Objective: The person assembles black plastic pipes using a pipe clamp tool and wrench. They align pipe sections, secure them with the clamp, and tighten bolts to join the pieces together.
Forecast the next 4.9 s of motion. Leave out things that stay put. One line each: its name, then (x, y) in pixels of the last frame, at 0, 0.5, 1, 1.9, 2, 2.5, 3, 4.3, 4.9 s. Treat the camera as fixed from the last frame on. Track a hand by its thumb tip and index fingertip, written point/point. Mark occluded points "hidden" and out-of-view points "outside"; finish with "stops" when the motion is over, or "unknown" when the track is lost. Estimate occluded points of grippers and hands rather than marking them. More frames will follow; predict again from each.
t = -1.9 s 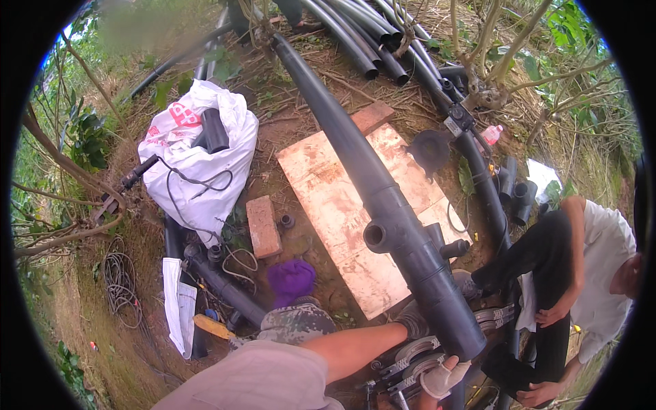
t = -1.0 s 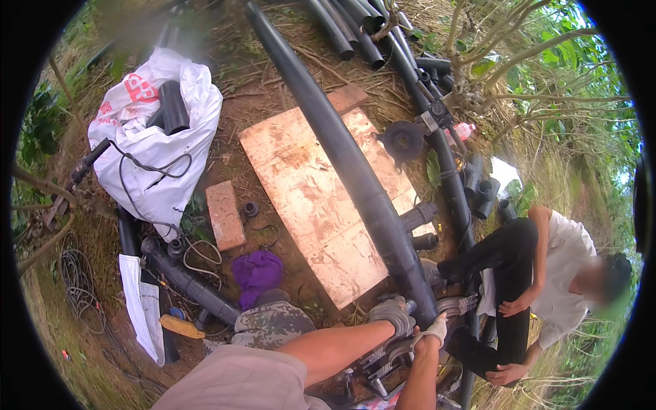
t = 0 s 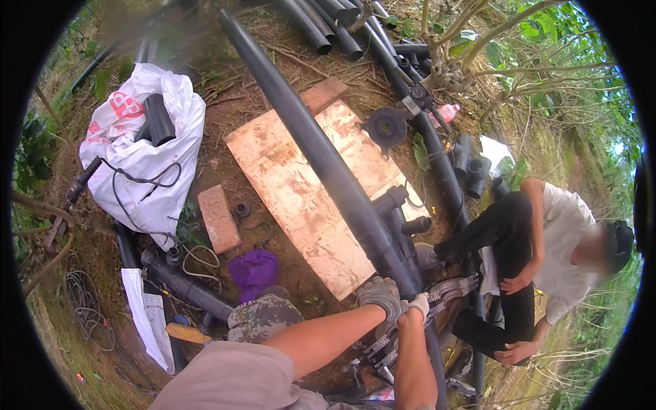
black pipe with two welded side branches: (338, 179) (319, 173) (311, 160) (317, 162) stops
metal pipe clamp with crank: (395, 343) (395, 343) (395, 343) (413, 352) (410, 353) (414, 362) (413, 356) (413, 372) (418, 367)
left hand: (406, 305)/(389, 283) (447, 331)/(446, 301) (448, 327)/(446, 304) (411, 367)/(410, 351) (400, 367)/(399, 350) (368, 376)/(381, 354) (362, 362)/(371, 345) (255, 326)/(255, 318) (253, 331)/(254, 320)
right hand: (427, 291)/(414, 293) (397, 270)/(390, 273) (364, 268)/(371, 273) (385, 393)/(399, 379) (380, 400)/(394, 382) (355, 408)/(362, 395) (335, 403)/(341, 390) (356, 409)/(364, 396) (366, 405)/(374, 392)

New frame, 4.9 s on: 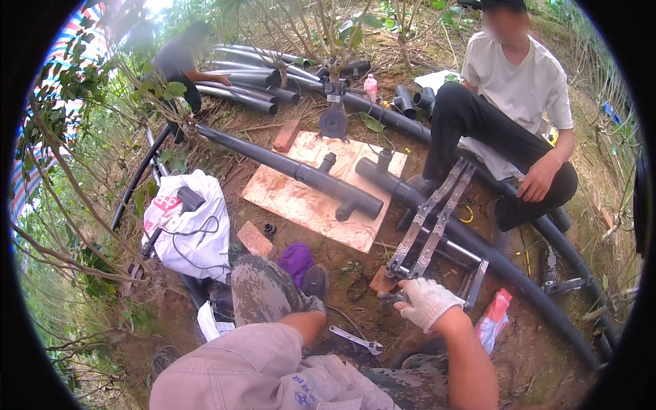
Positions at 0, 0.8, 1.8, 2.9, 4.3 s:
left hand: (318, 325)/(317, 318) (359, 323)/(354, 310) (399, 274)/(398, 265) (401, 285)/(403, 271) (387, 269)/(378, 258)
right hand: (398, 305)/(406, 292) (399, 300)/(409, 288) (415, 288)/(423, 272) (537, 403)/(532, 405) (457, 282)/(462, 272)

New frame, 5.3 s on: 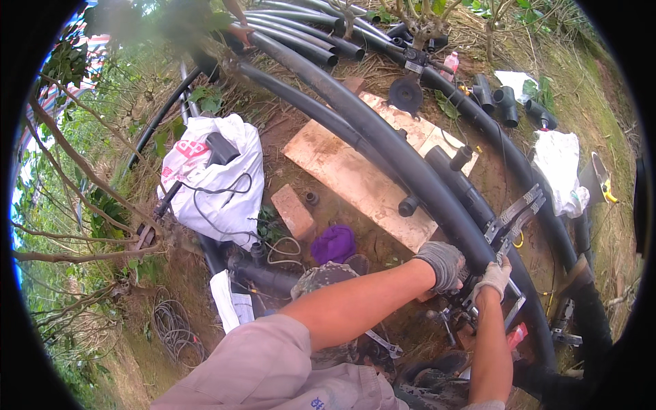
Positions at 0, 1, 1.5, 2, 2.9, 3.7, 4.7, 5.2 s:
long plain black pipe: (384, 141) (401, 153) (397, 146) (406, 160) (399, 144) (391, 133) (431, 179) (491, 218)
left hand: (456, 287)/(448, 271) (445, 302)/(439, 287) (442, 299)/(437, 279) (448, 296)/(436, 278) (466, 224)/(440, 220) (450, 182)/(479, 194) (456, 185)/(452, 209) (457, 191)/(446, 194)
right hand: (493, 262)/(503, 253) (470, 263)/(477, 266) (469, 263)/(477, 269) (468, 258)/(472, 266) (497, 249)/(495, 255) (503, 258)/(504, 255) (533, 274)/(526, 279) (560, 371)/(557, 372)

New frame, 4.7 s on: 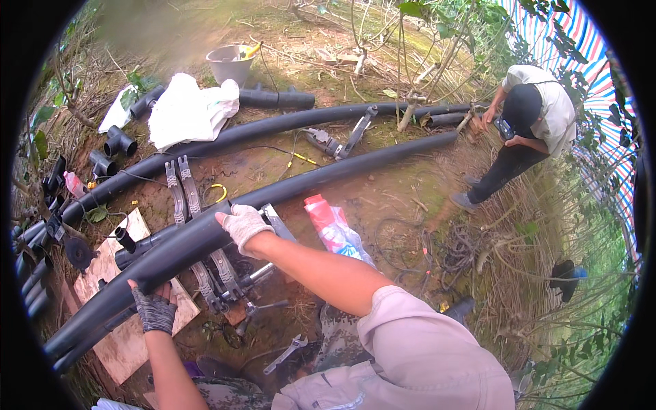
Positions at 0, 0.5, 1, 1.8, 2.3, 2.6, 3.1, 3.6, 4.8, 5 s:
long plain black pipe: (128, 289) (161, 275) (162, 276) (174, 254) (231, 249) (220, 256) (218, 249) (211, 251) (238, 233) (235, 230)
short black double-tee fitting: (456, 313) (456, 313) (456, 313) (456, 313) (456, 313) (456, 313) (456, 313) (456, 313) (456, 313) (435, 315)
left hand: (127, 278)/(155, 276) (129, 282)/(138, 284) (142, 276)/(144, 283) (157, 257)/(147, 267) (143, 271)/(140, 272) (138, 273)/(135, 276) (128, 281)/(124, 283) (127, 275)/(123, 279) (123, 294)/(119, 290) (120, 302)/(117, 300)
right hand: (219, 214)/(226, 220) (375, 155)/(376, 157) (253, 250)/(233, 217) (380, 184)/(377, 158) (286, 238)/(261, 218) (290, 238)/(265, 214) (372, 201)/(362, 166) (262, 252)/(233, 222) (377, 323)/(382, 311) (406, 338)/(415, 333)

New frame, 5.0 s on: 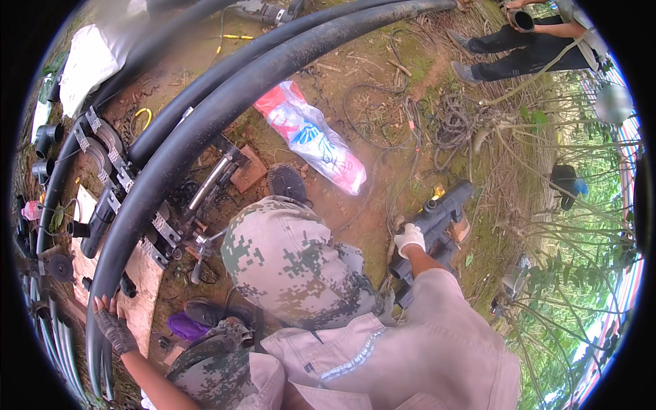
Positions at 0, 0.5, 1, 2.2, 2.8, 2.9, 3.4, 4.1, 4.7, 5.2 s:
long plain black pipe: (184, 143) (191, 137) (191, 137) (191, 137) (191, 137) (191, 137) (191, 137) (188, 158) (210, 134) (206, 138)
short black double-tee fitting: (430, 225) (439, 214) (436, 217) (45, 227) (79, 341) (74, 333) (55, 331) (78, 364) (74, 337) (73, 341)
left hand: (94, 298)/(95, 294) (106, 307)/(104, 308) (115, 314)/(111, 313) (139, 307)/(70, 244) (71, 360)/(68, 331) (72, 358)/(70, 329) (60, 337)/(60, 302) (80, 384)/(76, 358) (80, 341)/(77, 350) (81, 341)/(78, 356)
right hand: (397, 236)/(408, 229) (418, 218)/(428, 198) (419, 221)/(426, 209) unknown

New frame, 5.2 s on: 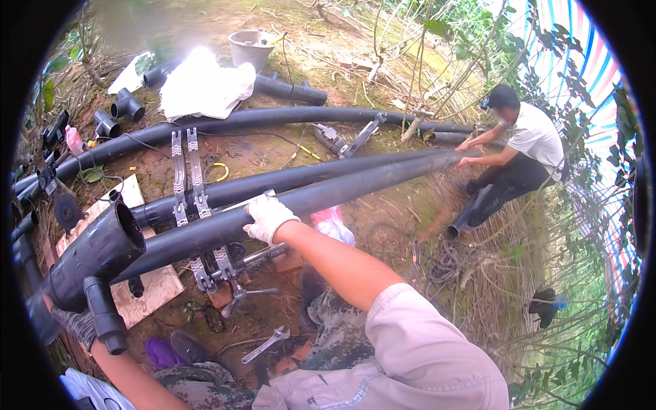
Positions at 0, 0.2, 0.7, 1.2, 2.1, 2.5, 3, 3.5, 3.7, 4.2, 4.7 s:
long plain black pipe: (251, 218) (256, 215) (189, 232) (210, 225) (248, 214) (272, 223) (284, 221) (286, 215) (254, 223) (196, 239) (196, 239)
short black double-tee fitting: (82, 269) (81, 268) (70, 282) (66, 289) (66, 291) (65, 291) (76, 285) (104, 280) (105, 276) (102, 263) (98, 264)
metal pipe clamp with crank: (220, 254) (220, 254) (220, 254) (220, 254) (220, 254) (220, 254) (220, 254) (220, 254) (220, 254) (237, 247) (235, 244)
left hand: (77, 278)/(53, 284) (55, 281)/(56, 276) (38, 304)/(52, 278) unknown
right hand: (248, 230)/(251, 213) (244, 230)/(246, 211) (245, 229)/(241, 210) (247, 229)/(243, 209) (267, 232)/(275, 221) (271, 220)/(282, 214) (263, 236)/(252, 203) (272, 229)/(253, 201) (267, 233)/(246, 206) (265, 296)/(272, 282) (241, 292)/(253, 283)

